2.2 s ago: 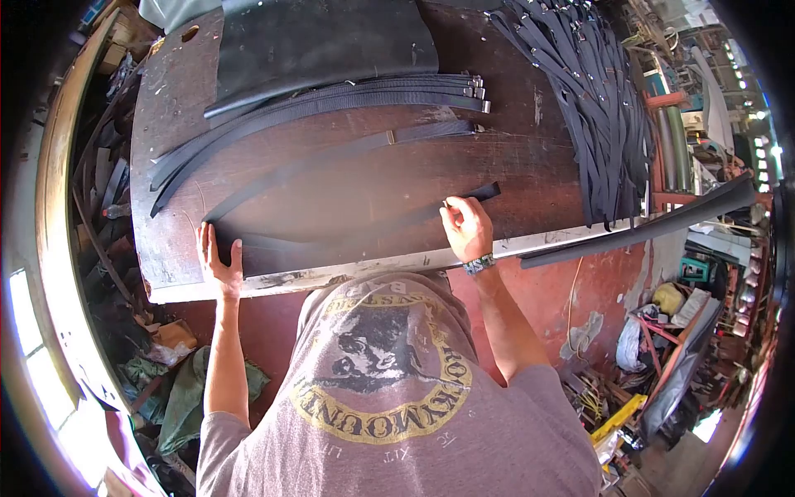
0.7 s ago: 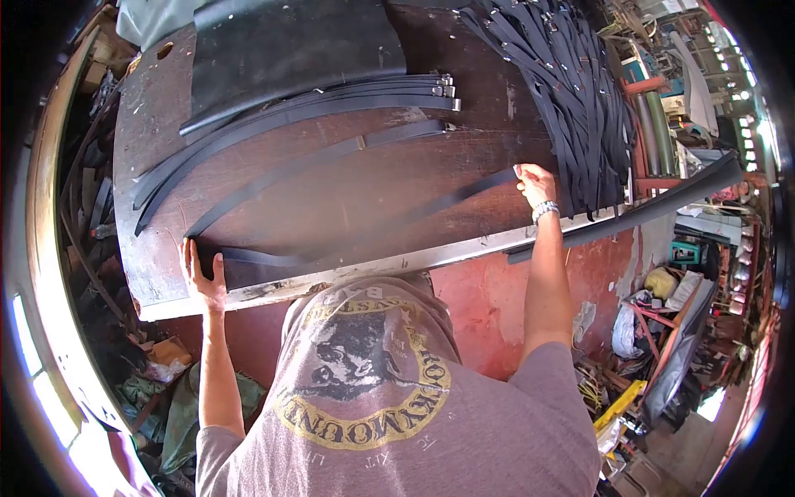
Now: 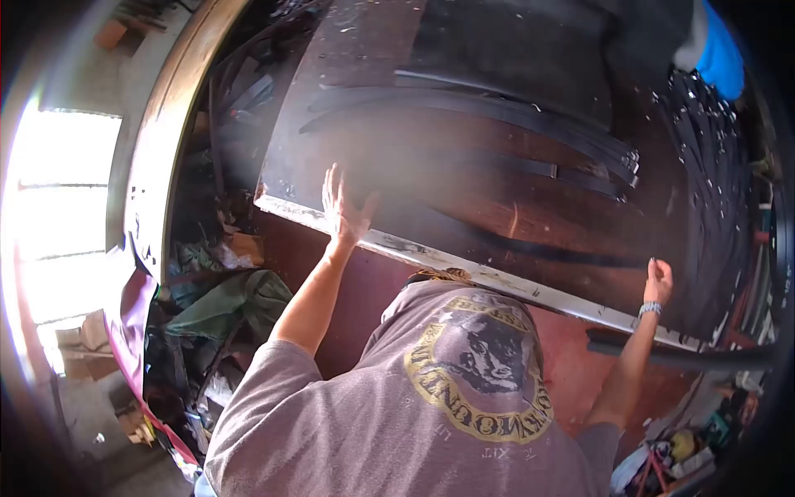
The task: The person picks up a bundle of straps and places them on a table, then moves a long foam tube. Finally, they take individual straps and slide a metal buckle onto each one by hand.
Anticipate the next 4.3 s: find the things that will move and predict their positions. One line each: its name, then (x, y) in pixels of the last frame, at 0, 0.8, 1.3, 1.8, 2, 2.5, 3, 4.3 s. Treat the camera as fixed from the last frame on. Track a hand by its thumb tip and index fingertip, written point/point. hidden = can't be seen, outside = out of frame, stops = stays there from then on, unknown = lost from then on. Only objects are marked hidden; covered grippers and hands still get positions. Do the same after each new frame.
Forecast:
black webbing strap with metal buckle: (497, 241) (511, 221) (518, 223) (493, 216) (493, 216) (493, 216) (493, 216) (508, 227)
left hand: (374, 193)/(346, 165) (372, 177)/(361, 150) (371, 176)/(361, 150) (367, 183)/(351, 161) (403, 187)/(387, 159) (409, 188)/(391, 158) (408, 188)/(393, 155) (410, 184)/(400, 157)
right hand: (652, 260)/(656, 260) (651, 256)/(655, 260) (649, 258)/(655, 262) (632, 247)/(641, 237) (573, 219)/(587, 191) unknown

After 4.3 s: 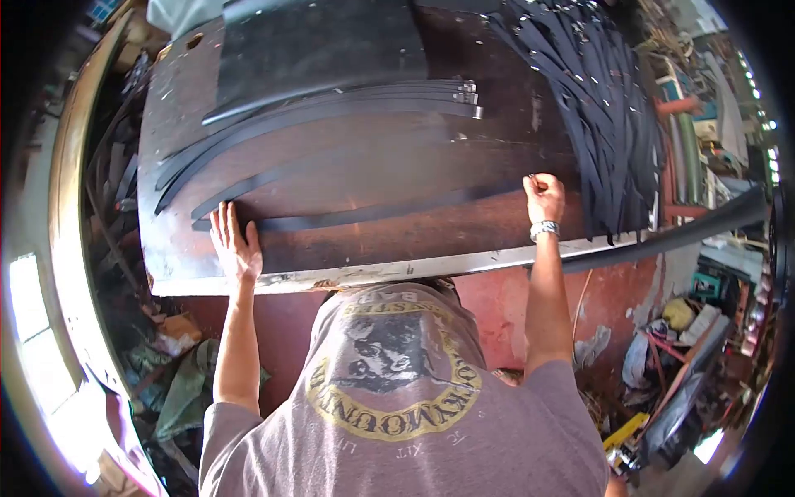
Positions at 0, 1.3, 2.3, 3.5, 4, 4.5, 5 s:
black webbing strap with metal buckle: (373, 212) (363, 227) (339, 251) (339, 244) (335, 243) (336, 228) (330, 233)
left hand: (248, 223)/(230, 203) (497, 209)/(497, 190) (438, 220)/(445, 207) (432, 222)/(427, 214) (428, 222)/(427, 209) (419, 216)/(422, 197) (433, 218)/(437, 200)
right hand: (526, 179)/(535, 181) (541, 187)/(537, 181) (482, 206)/(479, 192) (460, 211)/(456, 195) (459, 209)/(460, 193) (464, 218)/(470, 216) (463, 222)/(469, 220)

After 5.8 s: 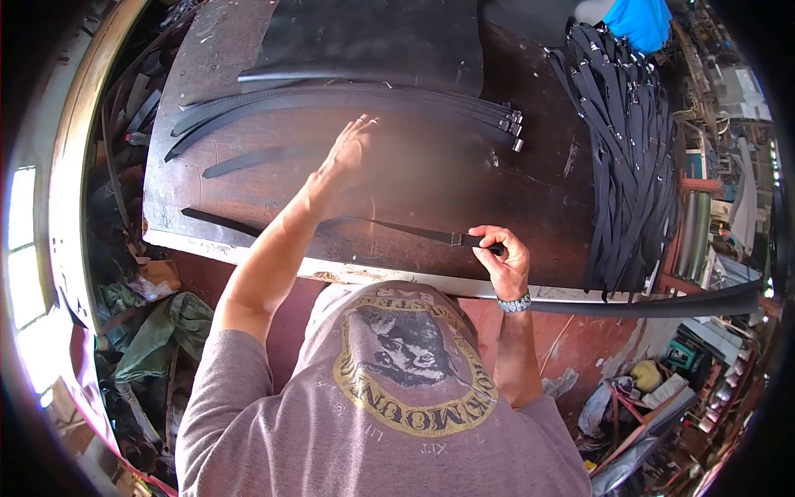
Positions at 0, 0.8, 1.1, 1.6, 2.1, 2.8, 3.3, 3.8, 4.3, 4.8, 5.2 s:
black webbing strap with metal buckle: (348, 220) (353, 220) (343, 221) (337, 222) (323, 228) (323, 226) (315, 223) (370, 219) (373, 206) (379, 205) (381, 211)
black webbing strap with slider and end clip: (317, 148) (327, 151) (349, 151) stops
left hand: (387, 144)/(391, 135) (393, 168)/(401, 147) (458, 255)/(466, 222) (440, 262)/(452, 239) (417, 259)/(428, 237) (422, 242)/(425, 243) (413, 244)/(412, 228) (273, 213)/(270, 200) (241, 191)/(226, 176) (246, 188)/(226, 168) (250, 185)/(232, 167)
right hand: (477, 249)/(482, 246) (481, 248)/(486, 247) (478, 250)/(485, 247) (473, 255)/(481, 239) (454, 253)/(468, 230) (453, 259)/(458, 238) (465, 240)/(475, 225) (501, 235)/(513, 235) (511, 228)/(523, 230) (514, 224)/(531, 214) (466, 230)/(492, 213)

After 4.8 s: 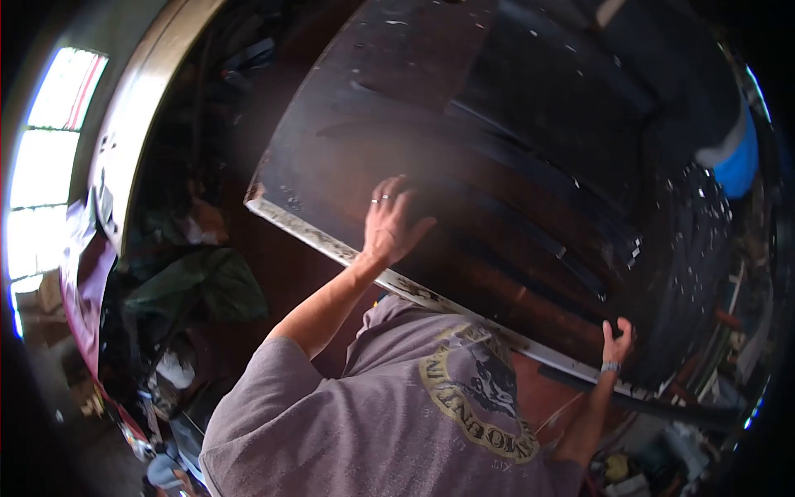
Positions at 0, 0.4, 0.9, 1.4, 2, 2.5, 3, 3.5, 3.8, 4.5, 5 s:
black webbing strap with metal buckle: (491, 258) (493, 265) (493, 265) (493, 265) (488, 259) (510, 275) (472, 267) (478, 267) (474, 266) (470, 267) (458, 264)
left hand: (429, 220)/(416, 190) (433, 218)/(423, 192) (436, 211)/(437, 179) (436, 210)/(437, 180) (438, 212)/(437, 180) (562, 306)/(578, 283) (589, 336)/(586, 328) (591, 336)/(594, 330) (592, 333)/(599, 315) (583, 319)/(577, 313) (595, 328)/(590, 325)
right hand: (607, 323)/(620, 319) (577, 319)/(599, 312) (571, 296)/(596, 286) (586, 326)/(607, 315) (611, 330)/(622, 332) (633, 345)/(634, 339) (629, 350)/(630, 341) (632, 351)/(612, 329) (622, 348)/(592, 324) (611, 342)/(630, 340) (591, 336)/(599, 333)

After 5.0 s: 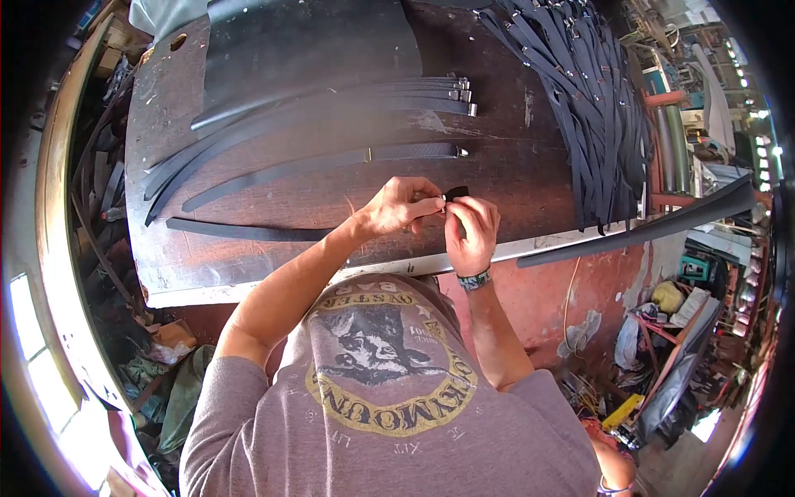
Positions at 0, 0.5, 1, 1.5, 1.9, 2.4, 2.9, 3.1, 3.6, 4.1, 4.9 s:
left hand: (440, 203)/(440, 204) (432, 206)/(431, 207) (428, 210)/(428, 206) (424, 215)/(422, 214) (420, 216)/(418, 216) (425, 211)/(420, 216) (419, 216)/(419, 218) (419, 217)/(420, 217) (425, 215)/(419, 216) (425, 216)/(417, 216) (360, 161)/(363, 143)
right hand: (452, 213)/(452, 205) (453, 217)/(444, 204) (443, 203)/(443, 192) (438, 206)/(441, 197) stops

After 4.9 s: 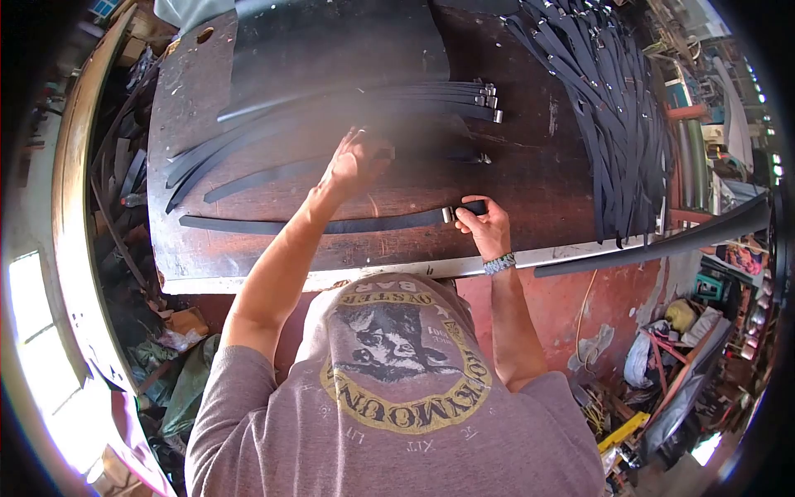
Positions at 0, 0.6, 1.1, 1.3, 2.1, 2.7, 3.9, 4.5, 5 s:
black webbing strap with metal buckle: (342, 226) (342, 226) (341, 226) (346, 225) (358, 222) (319, 224) (369, 211) (373, 221) (374, 223)
black webbing strap with slider and end clip: (329, 163) (326, 165) (326, 164) (331, 160) (337, 182) (341, 185) (365, 179) stops
left hand: (385, 161)/(389, 144) (386, 149)/(389, 141) (383, 147)/(389, 140) (384, 151)/(391, 142) (391, 186)/(395, 169) (399, 190)/(402, 174) (247, 238)/(232, 228) (243, 235)/(222, 213) (244, 234)/(222, 213)
right hand: (459, 210)/(464, 202) (460, 208)/(464, 201) (459, 208)/(464, 201) (461, 209)/(465, 201) (458, 206)/(473, 198) (475, 204)/(495, 196) (519, 201)/(531, 194) (509, 203)/(526, 196) (509, 205)/(527, 196)

